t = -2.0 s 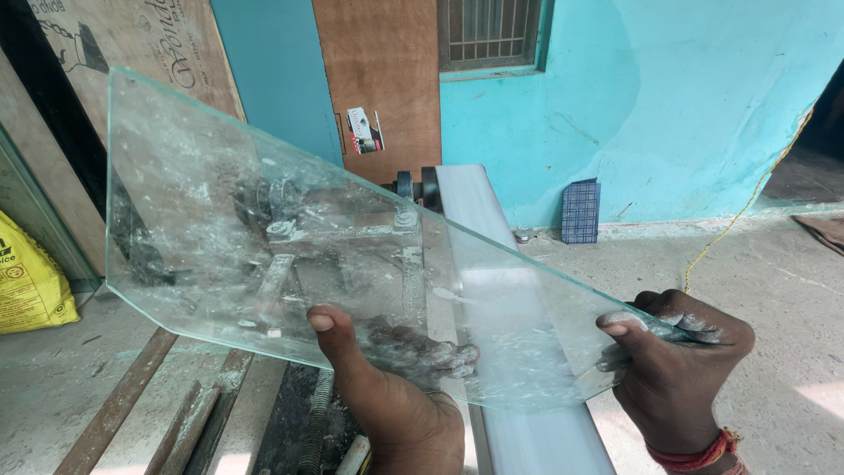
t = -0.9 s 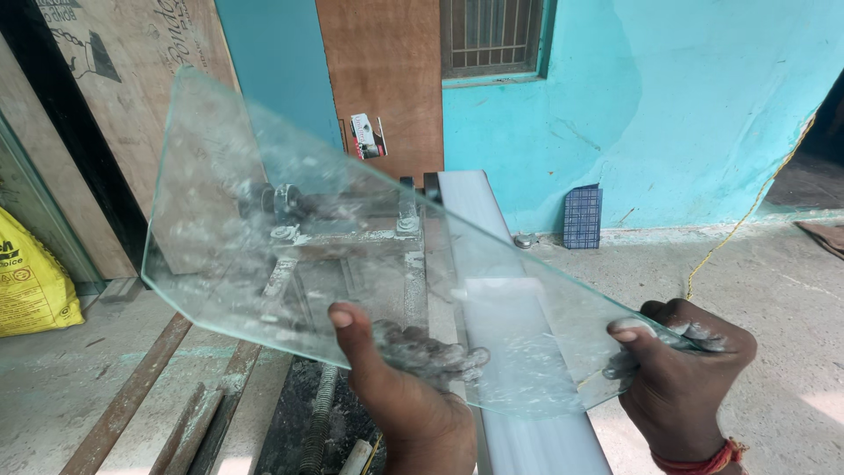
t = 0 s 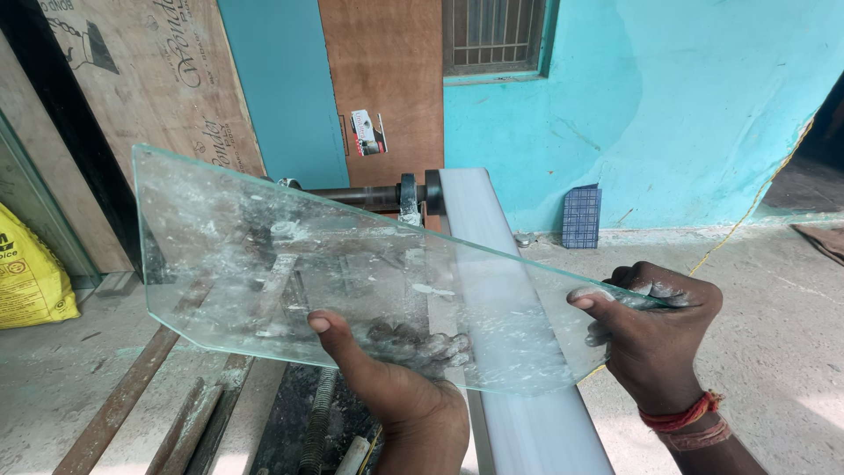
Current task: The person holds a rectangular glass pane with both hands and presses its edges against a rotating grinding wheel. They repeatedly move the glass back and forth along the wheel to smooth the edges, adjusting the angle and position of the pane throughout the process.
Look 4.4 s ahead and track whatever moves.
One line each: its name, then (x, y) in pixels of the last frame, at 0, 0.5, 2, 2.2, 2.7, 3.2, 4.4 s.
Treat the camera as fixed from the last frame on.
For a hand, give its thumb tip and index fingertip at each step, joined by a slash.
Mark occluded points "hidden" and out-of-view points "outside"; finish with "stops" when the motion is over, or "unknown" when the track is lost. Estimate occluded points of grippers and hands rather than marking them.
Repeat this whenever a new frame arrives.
clear glass pane with cut corners: (363, 290) (379, 263) (380, 296) (377, 301) (381, 310) (379, 313) (395, 279)
left hand: (320, 309)/(334, 310) (344, 294)/(365, 283) (325, 319)/(343, 305) (321, 325)/(346, 311) (326, 333)/(350, 326) (321, 332)/(353, 331) (343, 296)/(365, 300)
right hand: (575, 291)/(587, 302) (598, 302)/(605, 308) (584, 301)/(616, 333) (575, 299)/(605, 324) (570, 300)/(603, 322) (566, 303)/(598, 318) (588, 317)/(590, 308)

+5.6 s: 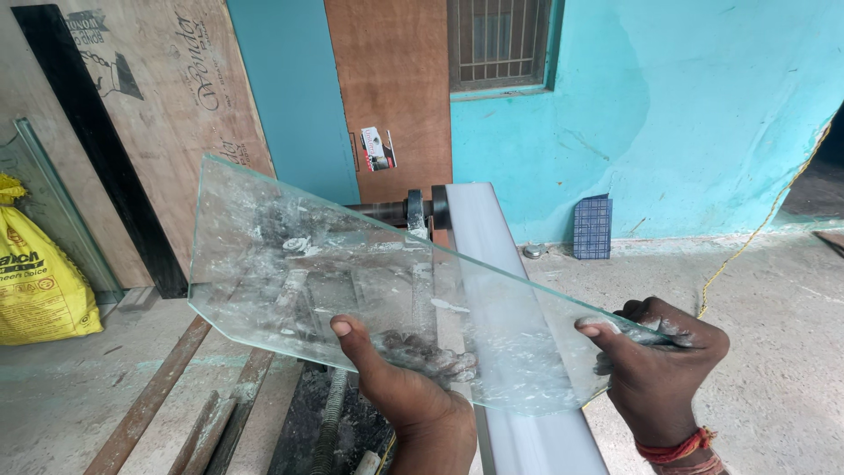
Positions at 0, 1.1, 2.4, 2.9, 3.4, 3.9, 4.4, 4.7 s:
clear glass pane with cut corners: (393, 301) (385, 307) (382, 313) stops
left hand: (338, 320)/(364, 312) (333, 325)/(348, 334) (332, 327)/(347, 340) (330, 329)/(344, 341) (330, 328)/(344, 339) (331, 331)/(351, 331) (330, 332)/(342, 348) (330, 332)/(346, 340)
right hand: (583, 324)/(588, 322) (574, 323)/(578, 321) (569, 325)/(579, 321) (572, 319)/(602, 326) (570, 323)/(585, 327) (574, 315)/(600, 338) (570, 313)/(597, 332) (572, 311)/(598, 329)

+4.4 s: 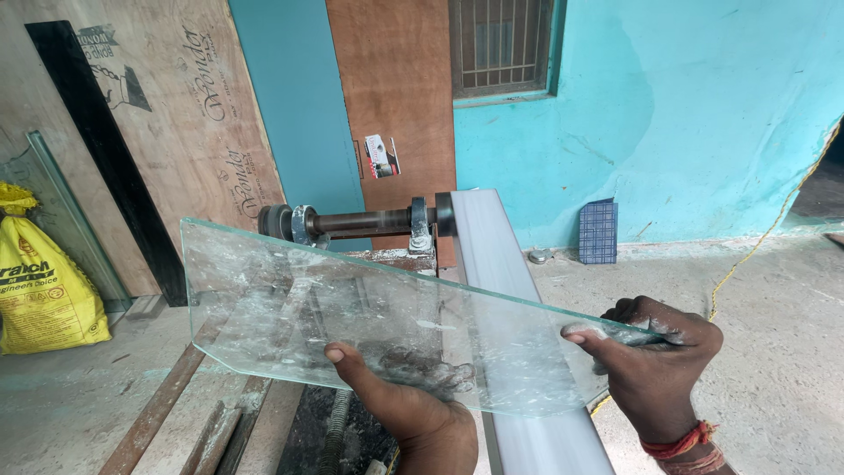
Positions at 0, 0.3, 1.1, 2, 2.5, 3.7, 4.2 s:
left hand: (335, 342)/(348, 357) (335, 343)/(352, 350) (341, 339)/(362, 342) stops

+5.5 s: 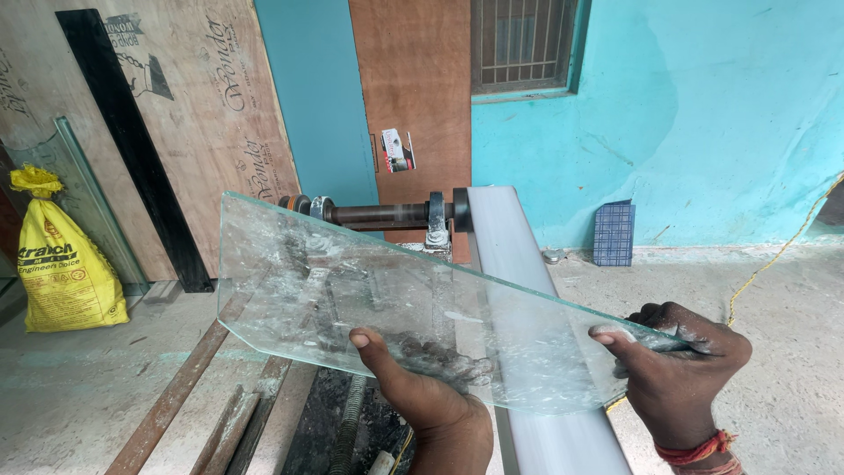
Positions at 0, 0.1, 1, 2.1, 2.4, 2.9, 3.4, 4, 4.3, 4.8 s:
clear glass pane with cut corners: (415, 314) (417, 312) (420, 297) (437, 272) (457, 257) (479, 244) (494, 231) (541, 216) (567, 208) (580, 207)
left hand: (357, 325)/(380, 328) (359, 323)/(382, 326) (368, 322)/(379, 318) (400, 296)/(416, 299) (426, 279)/(420, 284) (453, 270)/(441, 280) (466, 261)/(444, 264) (504, 253)/(477, 250) (534, 255)/(510, 258) (549, 253)/(518, 252)
right hand: (598, 330)/(614, 330) (602, 328)/(628, 340) (612, 333)/(621, 327) (638, 333)/(635, 327) (650, 339)/(651, 342) (657, 343)/(661, 385) (657, 350)/(653, 393) (665, 364)/(650, 366) (665, 378)/(645, 372) (660, 384)/(642, 371)

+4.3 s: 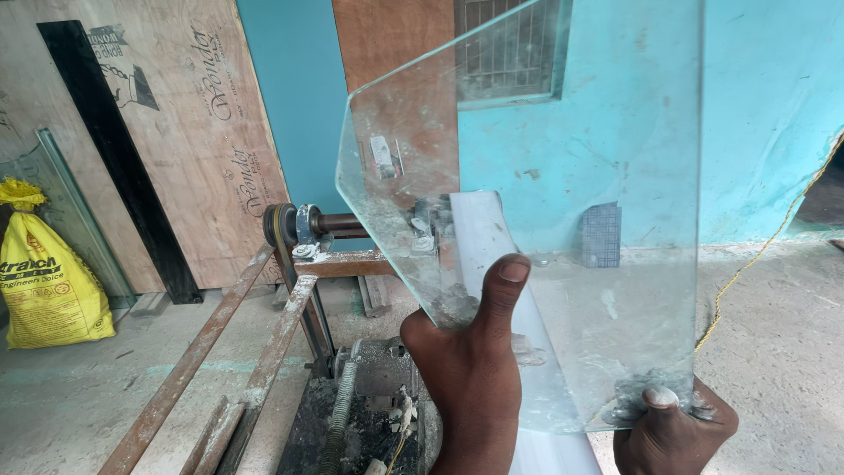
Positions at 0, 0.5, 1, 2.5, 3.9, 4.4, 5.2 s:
clear glass pane with cut corners: (551, 214) (564, 212) (549, 219) (478, 238) (426, 243) (442, 238) (454, 232)
left hand: (516, 263)/(495, 266) (531, 261)/(502, 260) (516, 274)/(485, 269) (453, 285)/(418, 276) (431, 293)/(406, 280) (426, 290)/(416, 288) (444, 291)/(422, 295)
right hand: (653, 382)/(635, 376) (649, 388)/(632, 375) (640, 383)/(633, 376) (602, 375)/(619, 373) (537, 350)/(583, 339) (625, 297)/(604, 359) (649, 309)/(626, 374)

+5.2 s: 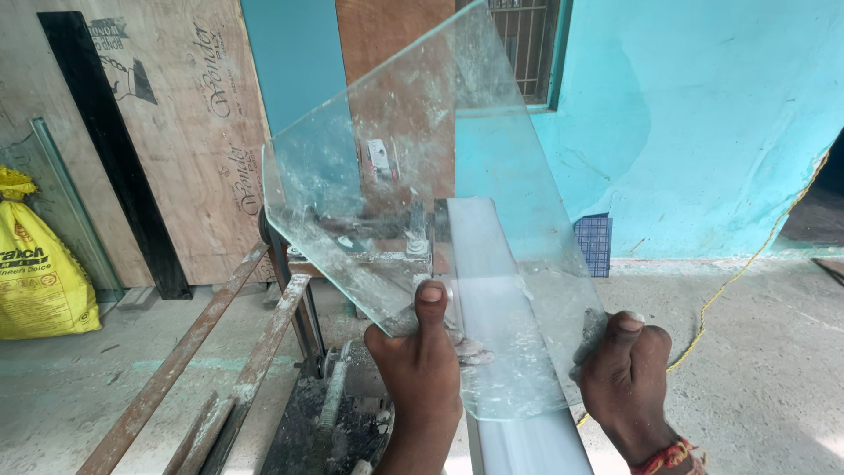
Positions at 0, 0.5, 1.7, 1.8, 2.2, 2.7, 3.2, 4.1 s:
clear glass pane with cut corners: (443, 230) (449, 229) (475, 225) (477, 225) (480, 227) (483, 228) (493, 223) (540, 218)
left hand: (431, 285)/(411, 289) (438, 291)/(426, 286) (458, 287)/(430, 288) (458, 286)/(423, 288) (460, 283)/(428, 291) (465, 283)/(440, 277) (477, 278)/(456, 277) (515, 277)/(498, 286)
right hand: (623, 308)/(601, 370) (630, 315)/(596, 377) (641, 318)/(611, 383) (643, 318)/(613, 385) (646, 318)/(624, 382) (650, 321)/(624, 384) (657, 324)/(617, 388) (675, 341)/(626, 399)

